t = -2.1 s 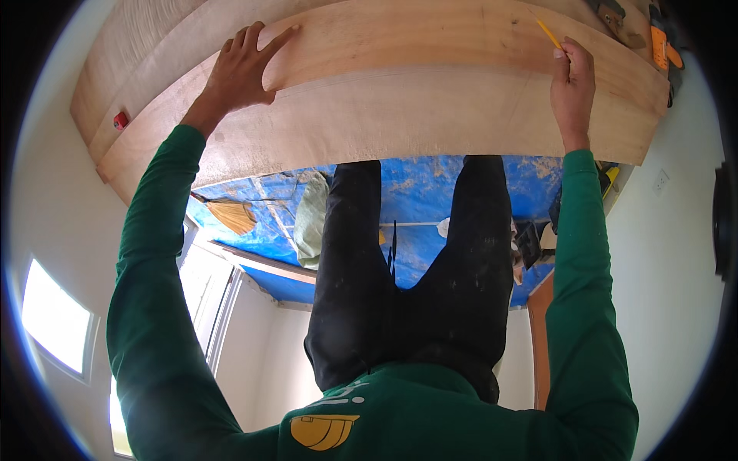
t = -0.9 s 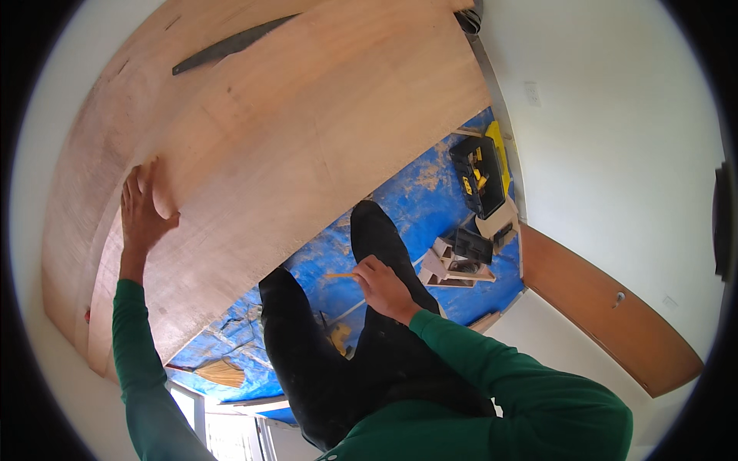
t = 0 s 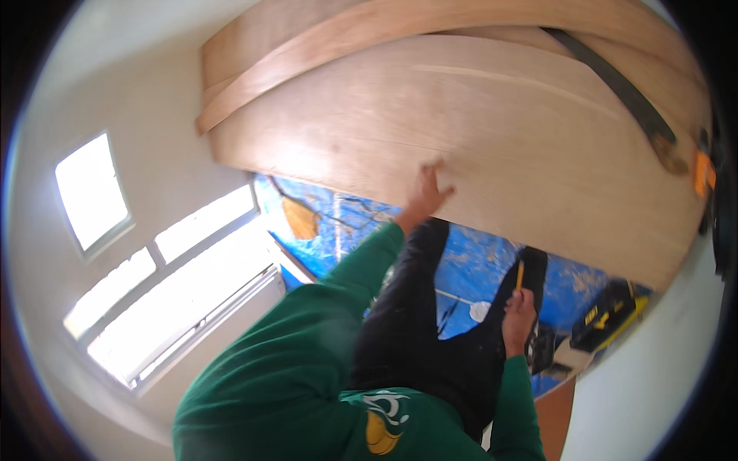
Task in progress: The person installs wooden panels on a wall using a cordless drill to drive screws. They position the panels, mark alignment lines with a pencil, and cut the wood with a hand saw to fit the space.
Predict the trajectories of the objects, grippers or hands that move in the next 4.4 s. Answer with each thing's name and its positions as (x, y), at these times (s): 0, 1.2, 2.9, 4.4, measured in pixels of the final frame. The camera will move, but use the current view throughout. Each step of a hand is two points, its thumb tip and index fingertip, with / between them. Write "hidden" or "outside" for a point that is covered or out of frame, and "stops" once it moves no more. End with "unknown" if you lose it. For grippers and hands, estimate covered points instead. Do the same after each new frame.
yellow pencil: (520, 278) (492, 262) (501, 9) hidden
hand saw with wooden handle: (628, 97) (628, 97) (636, 170) (301, 168)
left hand: (453, 184)/(435, 153) (262, 5)/outside (448, 149)/(407, 113) unknown
right hand: (517, 291)/(515, 291) (496, 278)/(495, 281) (624, 247)/(633, 242) (335, 169)/(350, 158)

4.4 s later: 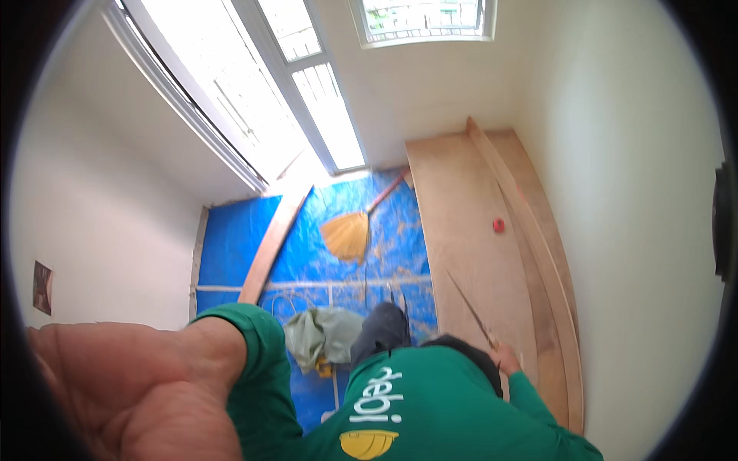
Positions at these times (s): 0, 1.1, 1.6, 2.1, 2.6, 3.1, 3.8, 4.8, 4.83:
hand saw with wooden handle: (479, 320) (455, 221) (465, 187) (449, 113) (440, 109) (439, 114) (442, 108) (445, 116) (445, 116)
right hand: (490, 351)/(492, 353) (467, 247)/(477, 254) (481, 200)/(490, 205) (457, 131)/(463, 133) (449, 123)/(455, 126) (447, 122)/(452, 124) (453, 124)/(458, 124) (451, 132)/(456, 128) (451, 132)/(456, 129)

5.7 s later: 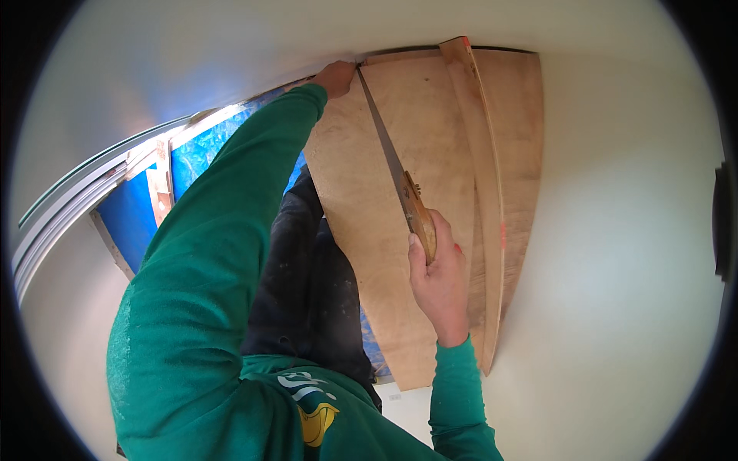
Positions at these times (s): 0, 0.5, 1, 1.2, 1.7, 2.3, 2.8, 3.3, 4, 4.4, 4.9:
hand saw with wooden handle: (399, 175) (403, 171) (401, 174) (398, 165) (400, 159) (397, 154) (396, 153) (402, 150) (392, 140) (407, 156) (404, 151)
left hand: (343, 78)/(348, 72) (340, 79)/(351, 71) (380, 108)/(352, 107) (397, 133)/(384, 144) (390, 116)/(393, 130) (389, 114)/(396, 132) (388, 115)/(394, 134) (391, 109)/(398, 127) (385, 102)/(391, 123) (396, 114)/(403, 132) (397, 112)/(397, 130)
right hand: (417, 240)/(429, 213) (425, 235)/(435, 210) (422, 240)/(431, 220) (420, 242)/(424, 220) (419, 228)/(427, 203) (414, 226)/(423, 197) (413, 229)/(425, 202) (421, 225)/(431, 189) (414, 210)/(419, 181) (432, 226)/(443, 193) (429, 227)/(438, 198)

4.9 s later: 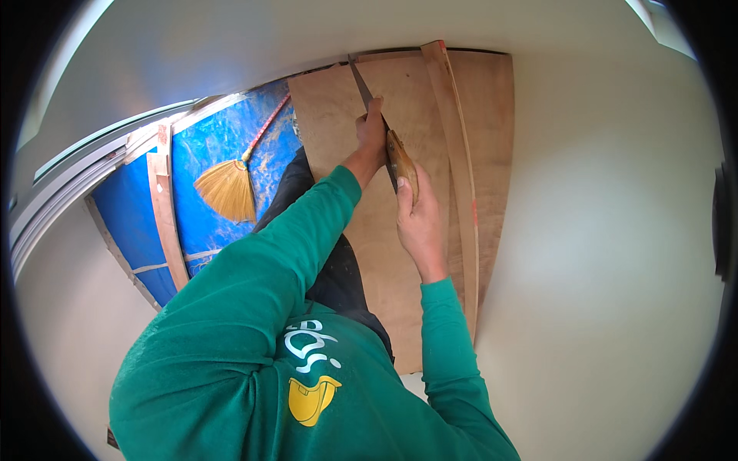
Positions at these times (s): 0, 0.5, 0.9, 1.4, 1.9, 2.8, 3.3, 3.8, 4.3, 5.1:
hand saw with wooden handle: (386, 129) (385, 128) (384, 127) (380, 120) (380, 120) (378, 113) (375, 106) (374, 101) (378, 104) (372, 114)
left hand: (381, 100)/(381, 116) (378, 98)/(380, 116) (379, 98)/(379, 116) (376, 93)/(379, 112) (374, 92)/(375, 112) (373, 88)/(377, 107) (371, 86)/(378, 104) (373, 83)/(379, 102) (377, 83)/(383, 103) (364, 90)/(363, 116)
right hand: (404, 179)/(412, 160) (402, 173)/(410, 152) (402, 174)/(410, 153) (395, 166)/(403, 150) (397, 166)/(404, 147) (389, 159)/(399, 141) (389, 149)/(397, 134) (385, 138)/(395, 125) (389, 142)/(397, 129) (388, 150)/(398, 135)

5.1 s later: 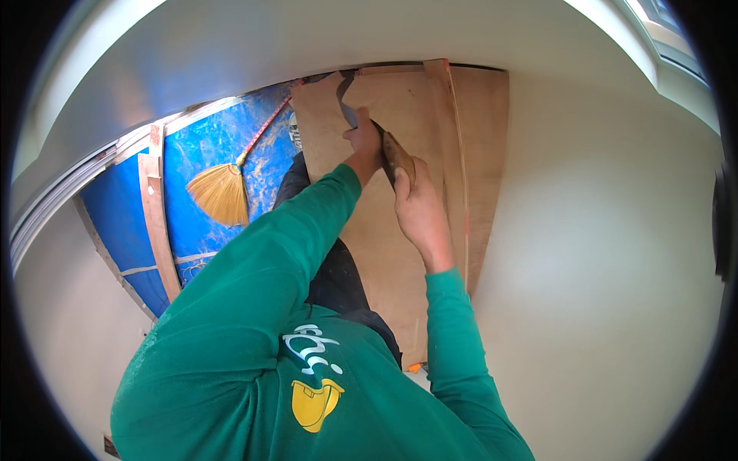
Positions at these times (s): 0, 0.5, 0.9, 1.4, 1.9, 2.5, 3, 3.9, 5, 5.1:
hand saw with wooden handle: (379, 131) (389, 135) (388, 135) (382, 126) (388, 123) (387, 125) (385, 124) (394, 142) (389, 137) (381, 125)
left hand: (370, 105)/(365, 128) (385, 106)/(372, 126) (383, 103)/(375, 124) (379, 99)/(381, 113) (378, 98)/(377, 113) (380, 96)/(384, 111) (378, 99)/(382, 113) (387, 110)/(378, 122) (381, 105)/(375, 118) (378, 102)/(374, 115)
right hand: (402, 174)/(409, 159) (411, 184)/(415, 171) (408, 189)/(417, 166) (407, 174)/(411, 152) (404, 166)/(407, 142) (407, 167)/(412, 140) (404, 172)/(410, 144) (416, 196)/(419, 173) (410, 182)/(413, 158) (407, 173)/(409, 151)

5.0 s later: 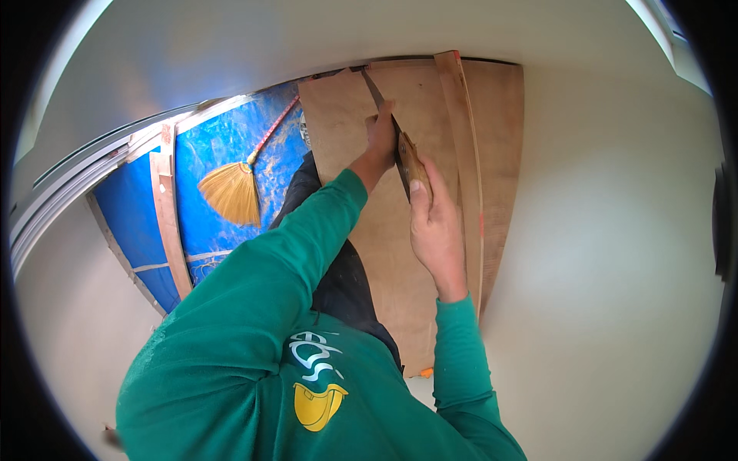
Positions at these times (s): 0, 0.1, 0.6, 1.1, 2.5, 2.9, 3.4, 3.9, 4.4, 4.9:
hand saw with wooden handle: (397, 131) (388, 120) (394, 129) (415, 132) (394, 144) (396, 145) (392, 120) (394, 127) (389, 115) (386, 122)
left hand: (389, 100)/(384, 113) (386, 96)/(383, 111) (387, 97)/(381, 113) (410, 100)/(406, 117) (388, 106)/(378, 119) (390, 109)/(381, 121) (387, 95)/(387, 96) (383, 94)/(384, 99) stops
right hand: (416, 178)/(420, 152) (412, 168)/(416, 145) (412, 170)/(417, 145) (426, 182)/(432, 150) (414, 202)/(417, 177) (411, 205)/(417, 178) (408, 174)/(416, 147) (405, 170)/(414, 138) (404, 167)/(413, 136) (403, 173)/(409, 145)

